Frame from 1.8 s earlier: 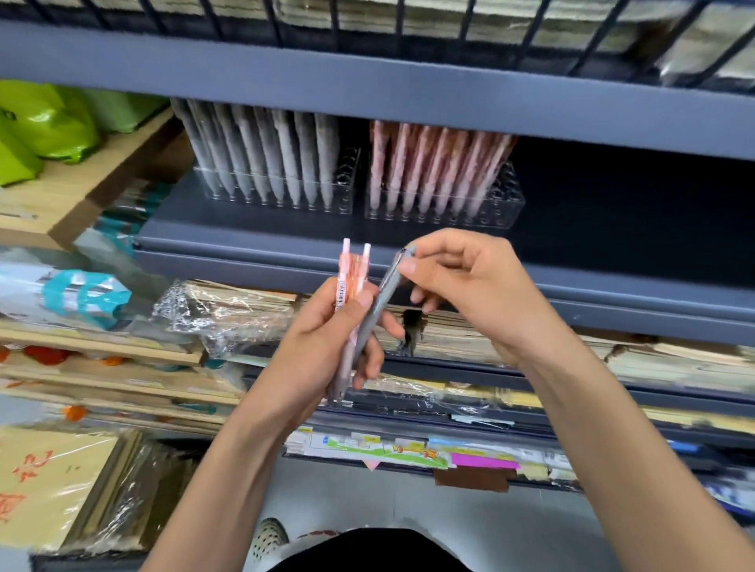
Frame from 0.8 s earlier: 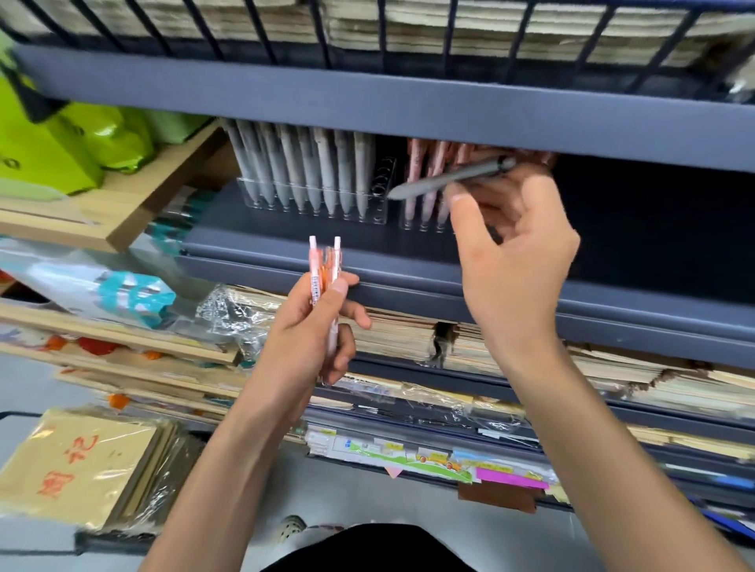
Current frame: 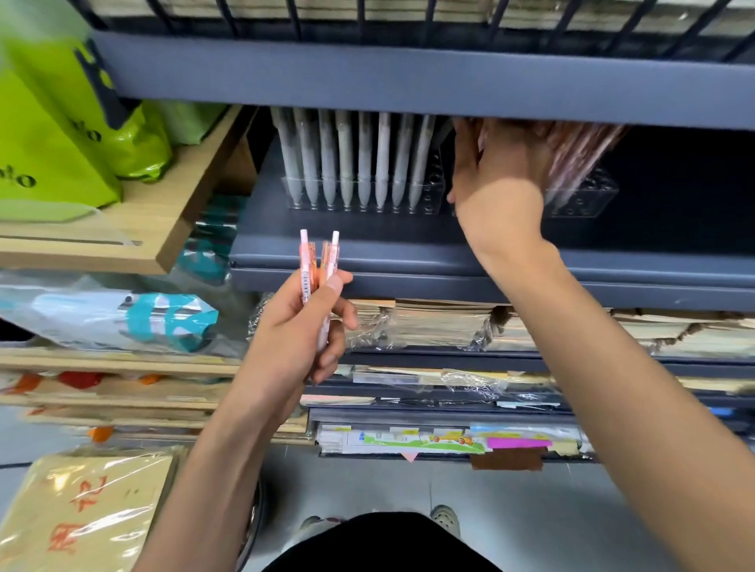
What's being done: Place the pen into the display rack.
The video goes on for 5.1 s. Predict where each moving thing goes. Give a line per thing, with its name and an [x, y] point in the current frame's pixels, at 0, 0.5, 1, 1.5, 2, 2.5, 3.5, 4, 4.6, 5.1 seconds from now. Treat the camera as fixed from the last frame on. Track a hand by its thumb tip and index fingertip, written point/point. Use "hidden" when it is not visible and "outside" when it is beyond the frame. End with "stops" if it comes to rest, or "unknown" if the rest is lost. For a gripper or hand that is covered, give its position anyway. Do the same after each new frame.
pink patterned pen: [329, 271] [327, 279] [364, 299] [526, 288] [691, 149] hidden hidden hidden hidden hidden
pink patterned pen: [307, 271] [304, 281] [325, 291] [466, 278] [560, 302] [560, 288] [639, 201] [646, 159] hidden hidden
left hand: [337, 276]/[349, 280] [335, 285]/[349, 286] [358, 306]/[363, 310] [479, 286]/[491, 307] [569, 294]/[562, 301] [558, 297]/[564, 286] [569, 242]/[579, 235] [557, 285]/[536, 251] [555, 281]/[535, 248] [568, 281]/[570, 268]

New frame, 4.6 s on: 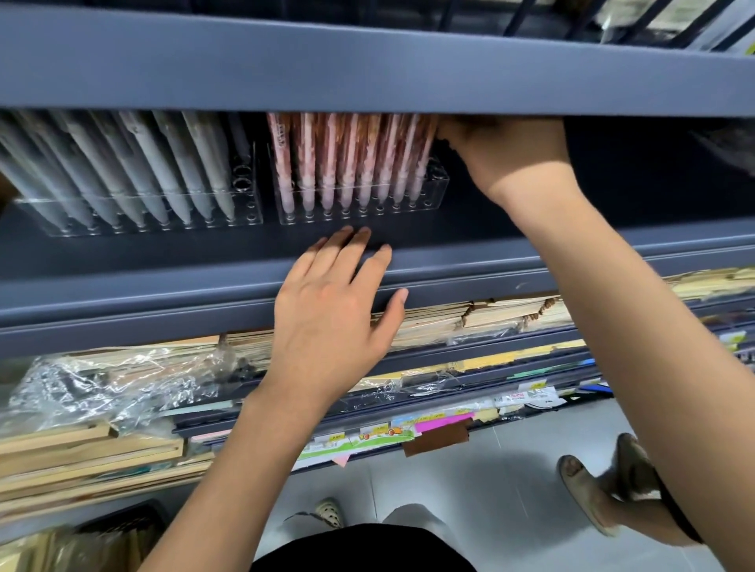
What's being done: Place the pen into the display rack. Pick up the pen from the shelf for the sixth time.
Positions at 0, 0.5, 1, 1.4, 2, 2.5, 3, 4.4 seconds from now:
bunch of pink and gray pens: hidden hidden outside outside outside [746, 129] [750, 139] outside
left hand: [395, 285]/[376, 250] [398, 287]/[403, 271] [661, 298]/[659, 294] [732, 232]/[695, 203] [733, 212]/[690, 179] [739, 212]/[688, 179] [725, 206]/[687, 183] [713, 143]/[679, 149]
right hand: [439, 103]/[439, 96] [553, 183]/[543, 170] outside outside [718, 160]/[735, 131] [714, 146]/[726, 139] [718, 159]/[717, 141] outside

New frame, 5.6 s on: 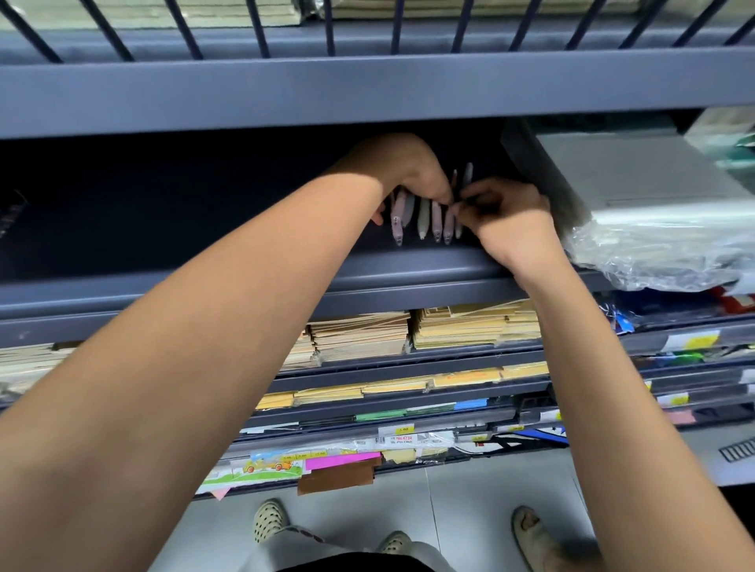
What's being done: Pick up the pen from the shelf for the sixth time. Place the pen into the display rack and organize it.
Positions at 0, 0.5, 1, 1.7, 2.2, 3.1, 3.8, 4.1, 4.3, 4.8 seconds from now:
bunch of pink and gray pens: [422, 212] [411, 208] [378, 176] [11, 382] outside outside outside outside outside outside
pale gray pen: [464, 198] [469, 198] [452, 195] [214, 325] outside outside outside hidden hidden hidden
left hand: [450, 199]/[423, 211] [427, 212]/[413, 237] [367, 201]/[356, 182] [74, 363]/[73, 365] outside outside outside outside outside outside
right hand: [457, 206]/[458, 197] [472, 203]/[471, 194] [455, 199]/[463, 200] [201, 365]/[211, 356] outside outside outside outside outside outside

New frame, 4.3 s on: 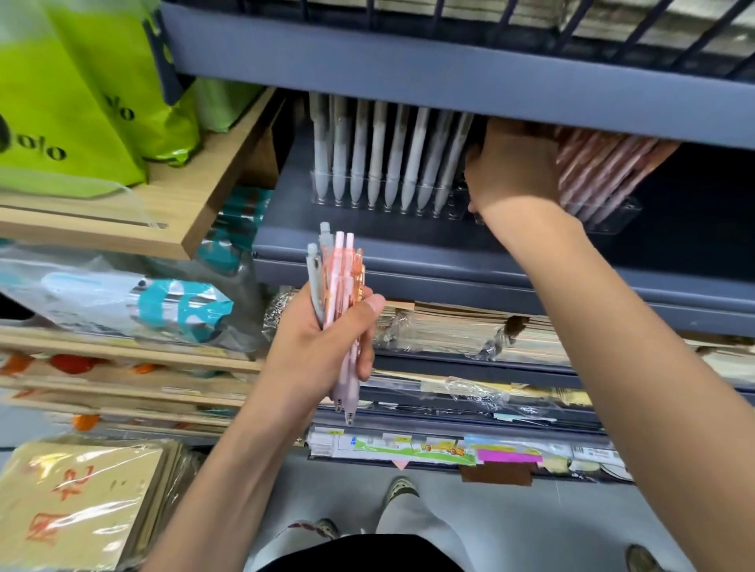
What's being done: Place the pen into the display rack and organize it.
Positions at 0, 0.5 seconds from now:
bunch of pink and gray pens: [340, 307] [355, 313]
left hand: [380, 299]/[373, 313] [391, 318]/[392, 316]
right hand: [488, 145]/[492, 120] [445, 192]/[435, 198]

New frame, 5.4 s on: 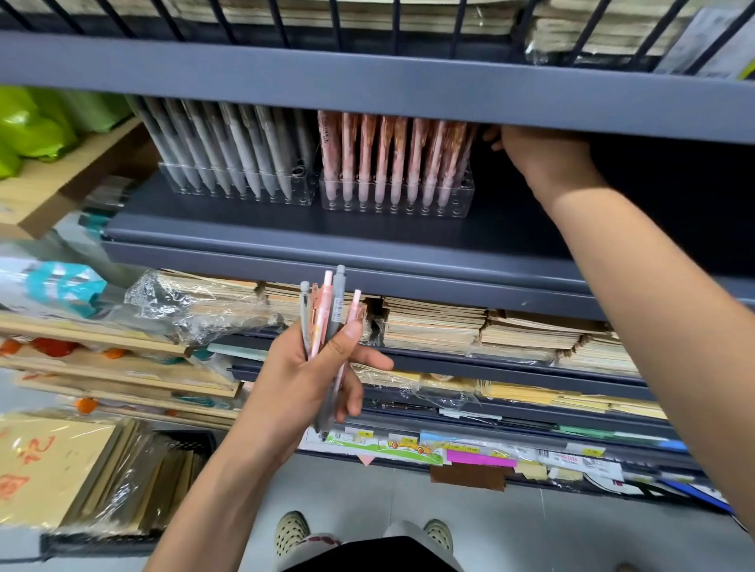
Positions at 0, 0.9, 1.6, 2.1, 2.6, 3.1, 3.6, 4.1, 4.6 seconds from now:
bunch of pink and gray pens: [328, 330] [393, 328] [345, 311] [322, 310] [341, 313] [380, 314] [289, 305] [179, 308] [145, 295]
pink patterned pen: [348, 330] [429, 327] [518, 146] hidden hidden hidden hidden hidden hidden
gray pen: [335, 318] [398, 293] [369, 301] [335, 316] [356, 316] [398, 318] [358, 254] [300, 137] [293, 143]
pink patterned pen: [321, 321] [397, 316] [345, 304] [321, 289] [352, 297] [396, 294] [309, 288] [200, 296] [161, 280]
light gray pen: [306, 321] [376, 320] [326, 309] [296, 301] [311, 310] [349, 312] [264, 301] [159, 301] [129, 293]
left hand: [359, 323]/[360, 334] [427, 327]/[432, 327] [369, 309]/[354, 335] [324, 290]/[329, 331] [352, 310]/[342, 330] [396, 305]/[386, 323] [309, 297]/[311, 310] [191, 304]/[200, 317] [155, 289]/[167, 300]
right hand: [493, 111]/[478, 118] [440, 298]/[437, 294] [589, 142]/[588, 132] unknown

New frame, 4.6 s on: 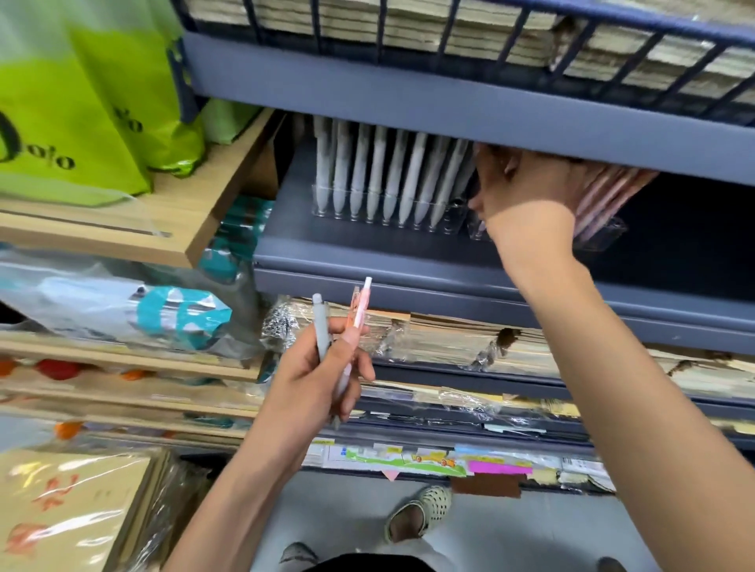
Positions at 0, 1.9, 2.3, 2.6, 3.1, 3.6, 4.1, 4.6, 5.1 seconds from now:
pink patterned pen: [356, 318] [639, 205] [648, 205] [638, 203] hidden hidden hidden hidden hidden
light gray pen: [322, 333] [549, 315] [573, 328] [554, 331] [532, 334] [514, 327] [558, 188] [467, 178] [467, 183]
left hand: [355, 328]/[360, 340] [550, 322]/[546, 328] [569, 337]/[572, 342] [551, 341]/[552, 345] [524, 338]/[526, 351] [457, 364]/[458, 358] [330, 197]/[289, 176] [341, 196]/[313, 170] [336, 196]/[317, 172]
right hand: [481, 140]/[483, 166] outside [692, 183]/[699, 184] [666, 171]/[662, 172] [606, 271]/[598, 259] [541, 312]/[536, 294] [545, 192]/[540, 200] [468, 151]/[479, 155] [463, 186]/[475, 178]

